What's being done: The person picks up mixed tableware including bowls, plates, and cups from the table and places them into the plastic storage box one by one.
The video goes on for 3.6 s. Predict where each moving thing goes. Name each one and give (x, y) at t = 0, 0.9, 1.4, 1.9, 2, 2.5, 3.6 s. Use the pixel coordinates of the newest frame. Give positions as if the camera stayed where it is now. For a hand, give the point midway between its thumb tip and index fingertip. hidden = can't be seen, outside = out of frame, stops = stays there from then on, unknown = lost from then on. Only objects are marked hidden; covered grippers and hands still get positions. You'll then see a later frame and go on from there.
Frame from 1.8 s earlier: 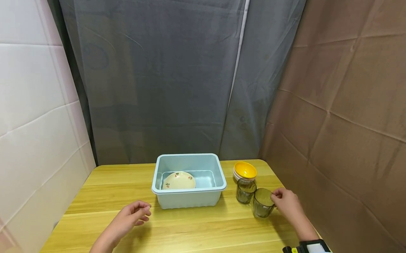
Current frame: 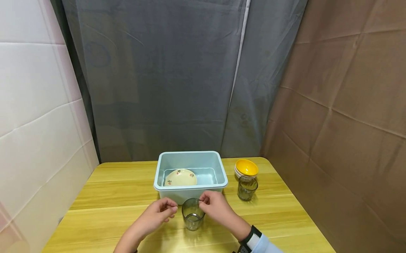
smoky gray glass cup: (193, 214) (182, 215) (181, 218) (178, 220) (178, 219) (179, 204) (202, 163)
left hand: (182, 209) (178, 206) (178, 209) (176, 210) (176, 208) (177, 193) (200, 157)
right hand: (205, 205) (195, 206) (192, 207) (203, 212) (205, 214) (207, 216) (212, 222)

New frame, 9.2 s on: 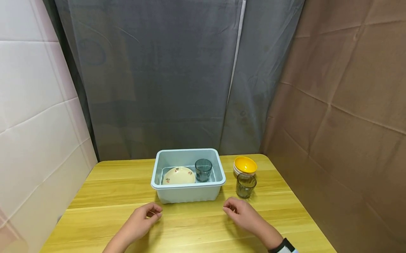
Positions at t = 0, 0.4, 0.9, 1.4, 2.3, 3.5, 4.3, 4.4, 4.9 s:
smoky gray glass cup: (246, 186) (246, 186) (246, 186) (245, 186) (245, 186) (238, 201) (215, 211) (212, 211) (202, 213)
right hand: (228, 209) (244, 188) (258, 176) (256, 176) (256, 178) (250, 193) (228, 200) (224, 201) (214, 203)

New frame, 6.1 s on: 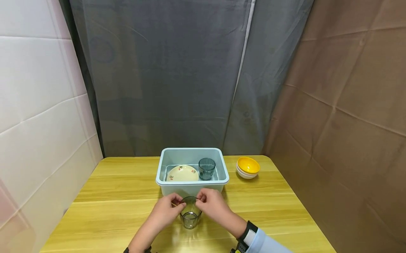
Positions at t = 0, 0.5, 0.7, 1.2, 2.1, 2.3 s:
smoky gray glass cup: (190, 212) (188, 212) (188, 212) (186, 213) (183, 196) (185, 184)
left hand: (189, 205) (185, 205) (185, 205) (184, 205) (181, 186) (183, 175)
right hand: (202, 202) (201, 202) (200, 202) (197, 202) (211, 213) (212, 214)

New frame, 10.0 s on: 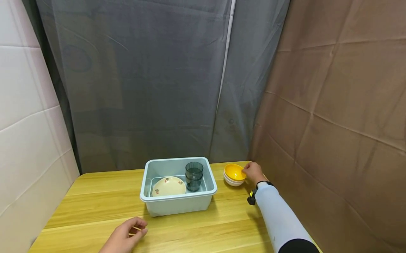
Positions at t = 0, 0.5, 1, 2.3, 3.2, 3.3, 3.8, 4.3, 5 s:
yellow bowl: (235, 172) (235, 173) (235, 172) (238, 168) (243, 185) (242, 187) (231, 199) (213, 211) (194, 224)
left hand: (153, 227) (152, 229) (152, 228) (152, 227) (153, 225) (153, 226) (155, 223) (162, 221) (176, 217)
right hand: (248, 171) (248, 171) (248, 170) (250, 166) (254, 180) (253, 181) (242, 191) (226, 201) (207, 211)

